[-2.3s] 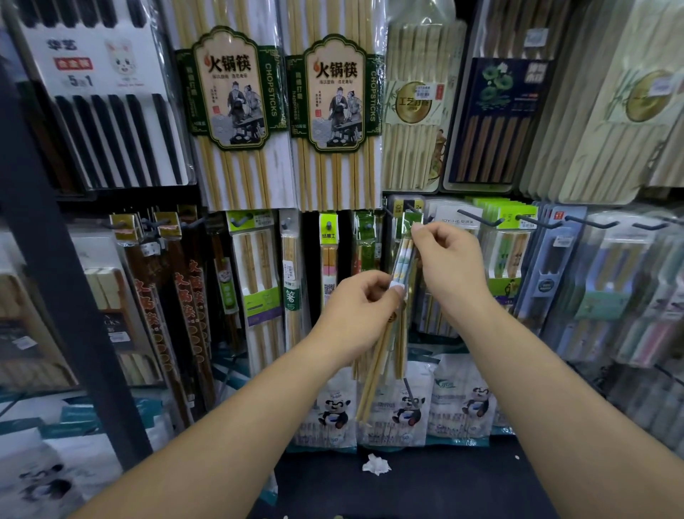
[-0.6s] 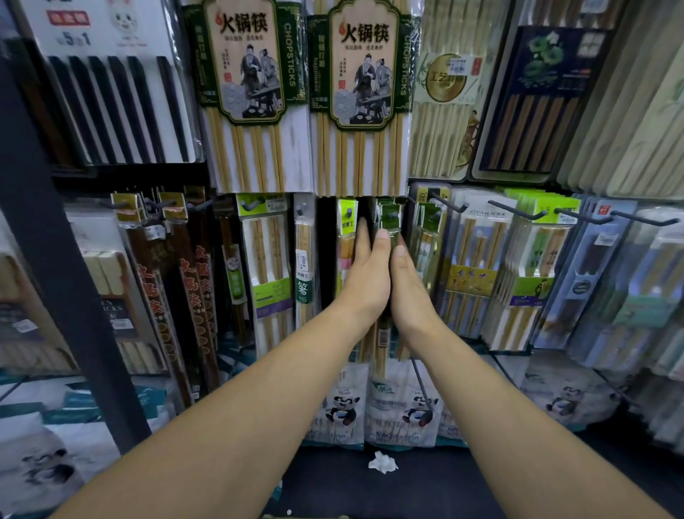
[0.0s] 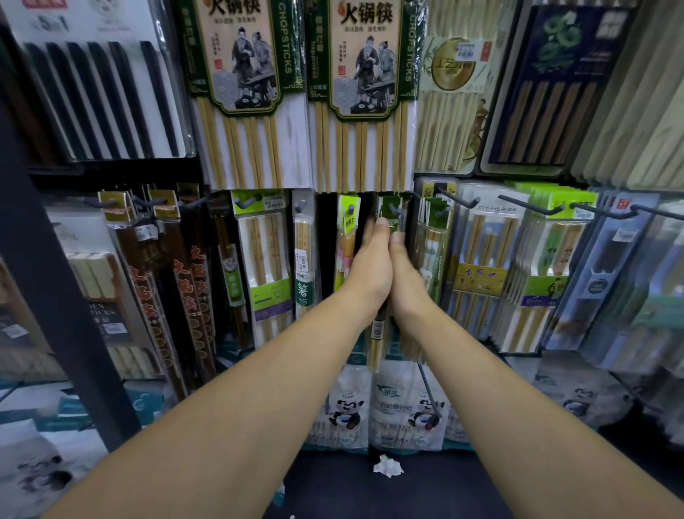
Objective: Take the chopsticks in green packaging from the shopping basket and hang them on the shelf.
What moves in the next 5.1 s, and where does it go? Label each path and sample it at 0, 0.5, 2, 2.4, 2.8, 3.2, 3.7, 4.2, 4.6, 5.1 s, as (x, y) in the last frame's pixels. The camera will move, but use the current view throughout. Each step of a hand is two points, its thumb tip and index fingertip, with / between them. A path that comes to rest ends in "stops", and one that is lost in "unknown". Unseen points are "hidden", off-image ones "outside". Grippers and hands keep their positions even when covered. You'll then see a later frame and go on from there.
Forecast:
left hand: (381, 223)/(375, 217) (379, 221)/(374, 217) outside outside outside outside outside outside outside outside
right hand: (390, 232)/(381, 225) (387, 232)/(377, 225) outside outside outside outside outside outside outside outside

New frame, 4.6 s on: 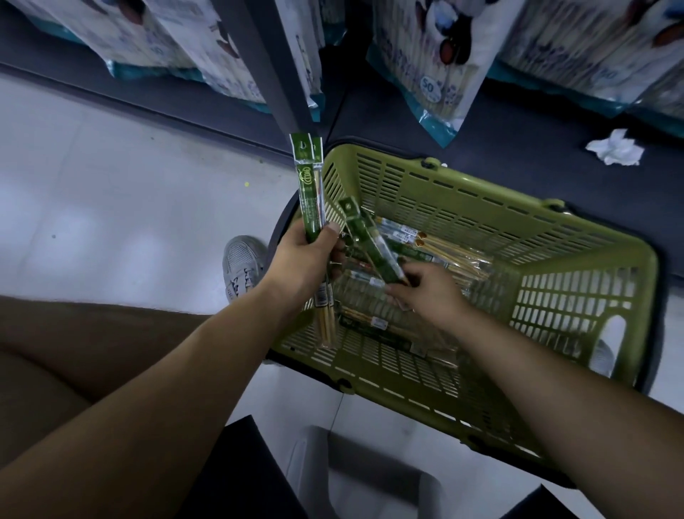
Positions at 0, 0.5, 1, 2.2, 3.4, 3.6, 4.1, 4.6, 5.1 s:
bunch of green chopstick packs: (316, 238) (326, 243) (325, 242) (330, 250) hidden hidden hidden hidden hidden
left hand: (332, 221)/(334, 227) (339, 218)/(345, 228) (342, 225)/(335, 220) (343, 229)/(342, 231) unknown
right hand: (383, 288)/(387, 284) (339, 267)/(339, 264) (389, 341)/(388, 329) (403, 327)/(397, 322) unknown

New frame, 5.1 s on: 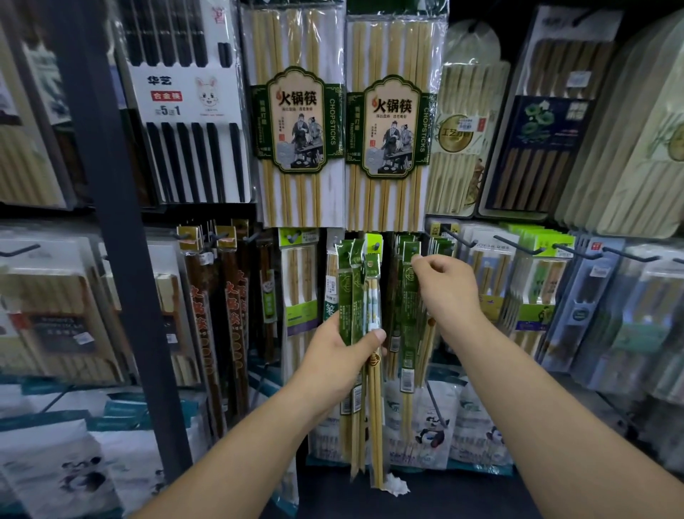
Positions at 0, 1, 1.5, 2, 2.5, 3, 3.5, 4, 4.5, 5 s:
green chopstick pack with blue tips: (374, 358) (398, 346) (407, 341) hidden hidden hidden hidden hidden hidden hidden
green chopstick pack: hidden hidden hidden (383, 361) (403, 339) (401, 326) (399, 320) hidden hidden hidden
green chopstick pack: hidden hidden hidden hidden hidden (369, 369) (372, 370) (394, 344) (399, 332) (399, 332)
left hand: (381, 320)/(359, 303) (383, 321)/(383, 311) (379, 317)/(352, 303) (392, 323)/(386, 310) (371, 319)/(370, 315) (379, 324)/(376, 315) (390, 332)/(376, 315) (366, 318)/(366, 319) (367, 320)/(376, 313) (365, 321)/(372, 340)
right hand: (419, 255)/(426, 287) (411, 260)/(396, 270) (418, 255)/(415, 285) (399, 262)/(391, 276) (424, 250)/(415, 269) (424, 251)/(415, 276) (401, 265)/(395, 283) (416, 254)/(409, 273) (421, 247)/(413, 268) (421, 257)/(421, 278)

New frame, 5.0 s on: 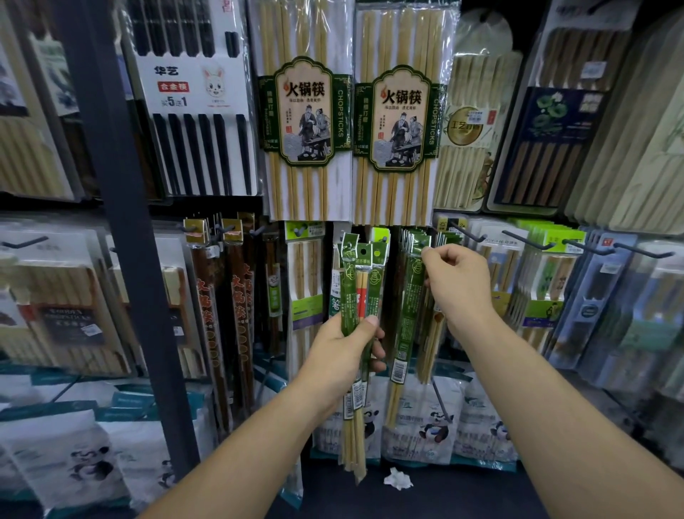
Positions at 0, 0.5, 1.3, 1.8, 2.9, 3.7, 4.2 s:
bunch of green chopstick packs: (357, 348) (365, 351) (386, 349) (387, 359) (393, 360) (404, 363) (405, 357)
green chopstick pack: (406, 326) (426, 292) stops
green chopstick pack: hidden (377, 346) (440, 325) (445, 328) hidden hidden hidden
green chopstick pack with red band: (360, 348) (367, 351) (393, 349) (395, 344) (452, 330) stops
left hand: (372, 316)/(379, 334) (383, 320)/(387, 321) (406, 314)/(416, 306) (404, 316)/(405, 314) (411, 309)/(412, 319) (418, 315)/(430, 320) (426, 318)/(444, 320)
right hand: (429, 252)/(428, 272) (416, 258)/(408, 272) (463, 247)/(452, 265) (458, 255)/(457, 277) (464, 250)/(456, 267) (432, 268)/(427, 280) (435, 265)/(437, 272)

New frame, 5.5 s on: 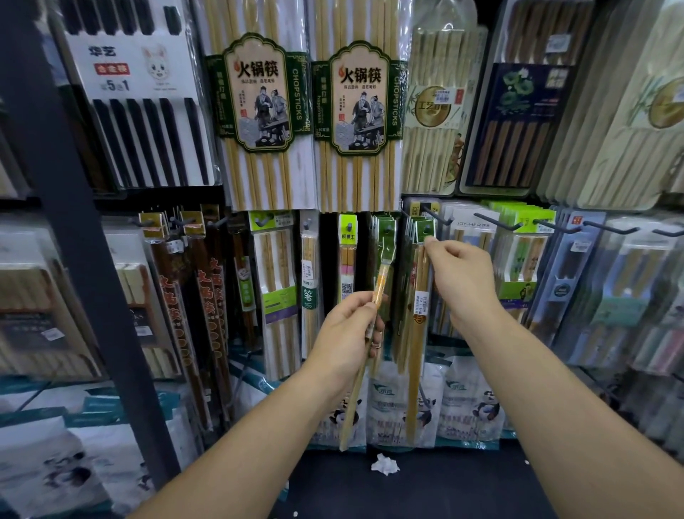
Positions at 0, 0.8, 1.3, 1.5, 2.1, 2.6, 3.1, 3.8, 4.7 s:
green chopstick pack with orange tips: (370, 332) (416, 318) (418, 319) (417, 312) (415, 291) stops
left hand: (371, 305)/(387, 298) (424, 286)/(426, 278) (421, 288)/(421, 288) (418, 284)/(416, 301) (400, 319)/(402, 323) (245, 518)/(243, 515) outside outside outside
right hand: (431, 236)/(435, 272) (435, 225)/(429, 244) (432, 230)/(427, 247) (421, 236)/(427, 242) (422, 274)/(424, 283) outside outside outside outside

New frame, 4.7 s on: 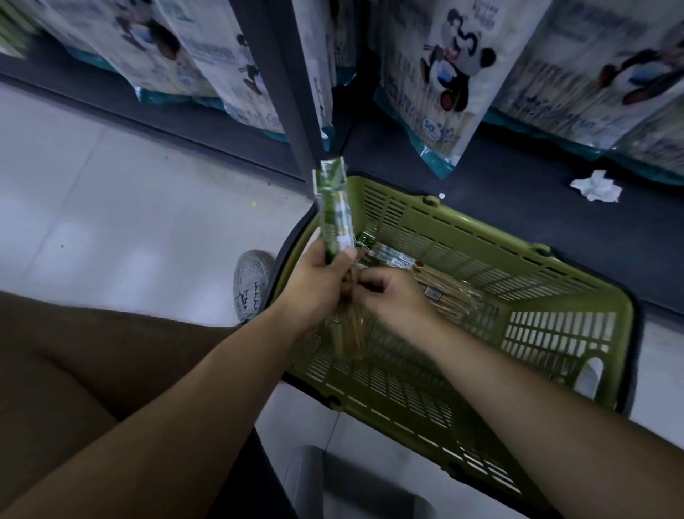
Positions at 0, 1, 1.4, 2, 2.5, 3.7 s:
green chopstick pack with blue tips: hidden (404, 289) (358, 264) (341, 262) (344, 263) hidden
green chopstick pack with red band: hidden hidden hidden (399, 297) (401, 313) hidden
left hand: (347, 246)/(352, 242) (341, 251)/(342, 254) (339, 245)/(344, 247) (349, 248)/(347, 251) (352, 253)/(350, 255) unknown
right hand: (342, 291)/(342, 290) (401, 296)/(403, 290) (348, 275)/(350, 276) (396, 303)/(401, 290) (405, 324)/(403, 318) unknown

